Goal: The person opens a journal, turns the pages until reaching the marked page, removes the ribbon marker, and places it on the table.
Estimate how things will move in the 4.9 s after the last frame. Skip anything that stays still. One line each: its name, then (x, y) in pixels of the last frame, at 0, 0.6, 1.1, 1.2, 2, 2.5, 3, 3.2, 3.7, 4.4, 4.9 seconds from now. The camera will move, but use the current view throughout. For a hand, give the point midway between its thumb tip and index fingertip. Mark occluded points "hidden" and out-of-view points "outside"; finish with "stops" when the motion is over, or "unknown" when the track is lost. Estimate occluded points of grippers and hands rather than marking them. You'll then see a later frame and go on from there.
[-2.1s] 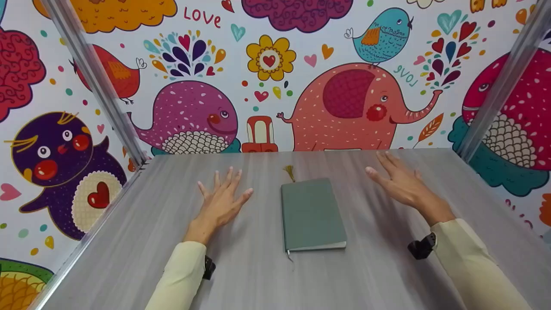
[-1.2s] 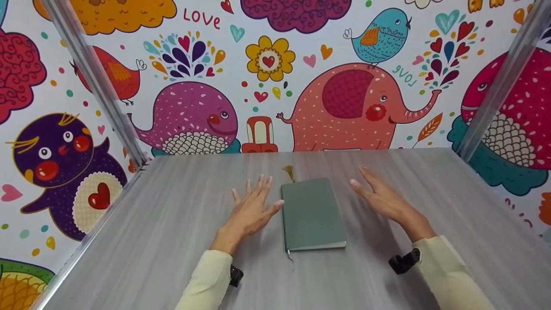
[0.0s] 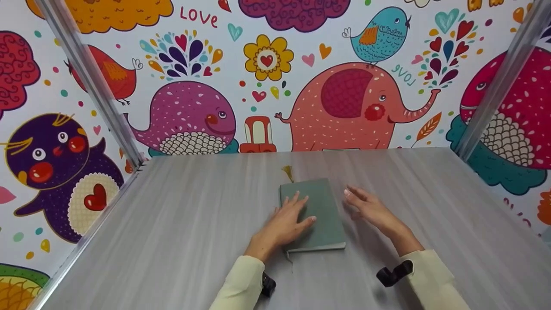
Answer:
left hand: (311, 211) (312, 223) (313, 226) (313, 226) (313, 226) (313, 226) (318, 225) (322, 223) (324, 224) (323, 217) (316, 215)
right hand: (345, 192) (340, 196) (335, 201) (335, 203) (332, 217) (334, 213) (334, 206) (333, 204) (331, 198) (326, 195) (323, 200)

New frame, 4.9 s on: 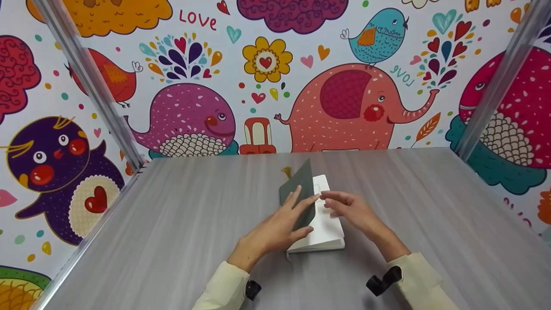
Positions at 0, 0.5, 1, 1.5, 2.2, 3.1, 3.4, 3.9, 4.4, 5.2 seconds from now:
green journal: (309, 212) (307, 214) (304, 215) (297, 214) (286, 215) stops
left hand: (315, 216) (305, 215) (294, 214) (277, 215) (251, 222) (261, 234) (274, 233) (277, 229) unknown
right hand: (322, 201) (315, 216) (303, 239) stops

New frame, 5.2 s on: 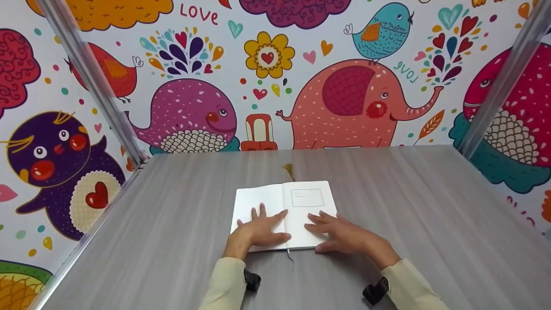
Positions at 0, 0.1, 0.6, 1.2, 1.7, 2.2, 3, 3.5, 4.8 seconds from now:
right hand: (309, 241) (309, 241) (311, 241) (323, 243) (325, 233) (328, 220) (328, 203) (336, 201) (322, 203)

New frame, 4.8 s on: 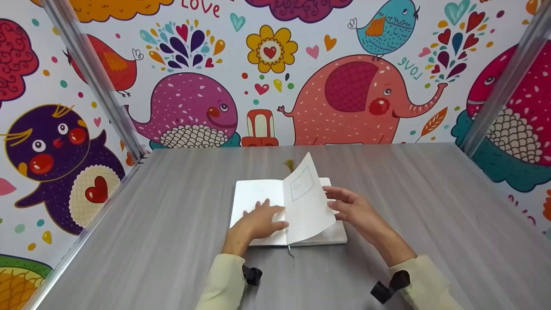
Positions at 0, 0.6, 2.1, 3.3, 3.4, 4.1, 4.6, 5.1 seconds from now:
left hand: (285, 220) (264, 188) (253, 187) (263, 211) (264, 212) (270, 214) (270, 215) unknown
right hand: (324, 200) (302, 208) (273, 247) (281, 254) (282, 253) (282, 247) unknown

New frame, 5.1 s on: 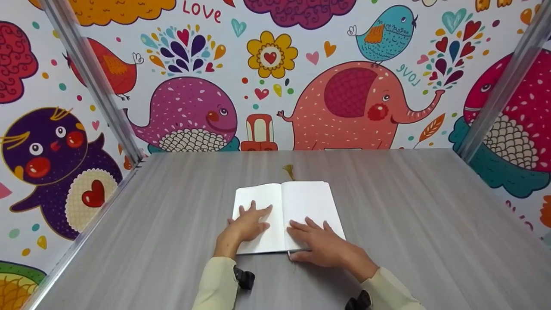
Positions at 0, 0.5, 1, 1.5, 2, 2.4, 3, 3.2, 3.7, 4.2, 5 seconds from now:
right hand: (289, 246) (304, 246) (308, 246) (310, 245) (316, 241) (322, 229) (332, 209) (329, 206) (330, 206) (329, 209) (319, 202)

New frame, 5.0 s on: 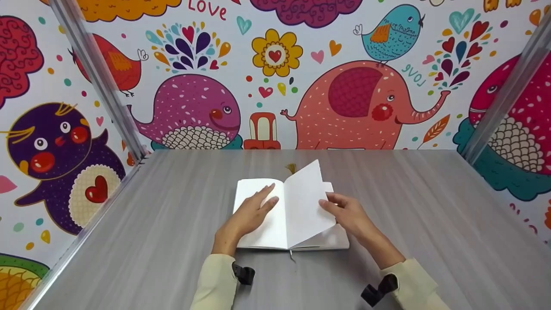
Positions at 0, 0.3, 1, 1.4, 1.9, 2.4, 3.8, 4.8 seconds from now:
left hand: (276, 195) (271, 187) (258, 179) (259, 180) (271, 198) (274, 211) (274, 220) (274, 220)
right hand: (321, 201) (307, 203) (282, 234) (278, 250) (280, 259) (286, 261) (307, 241) (316, 241)

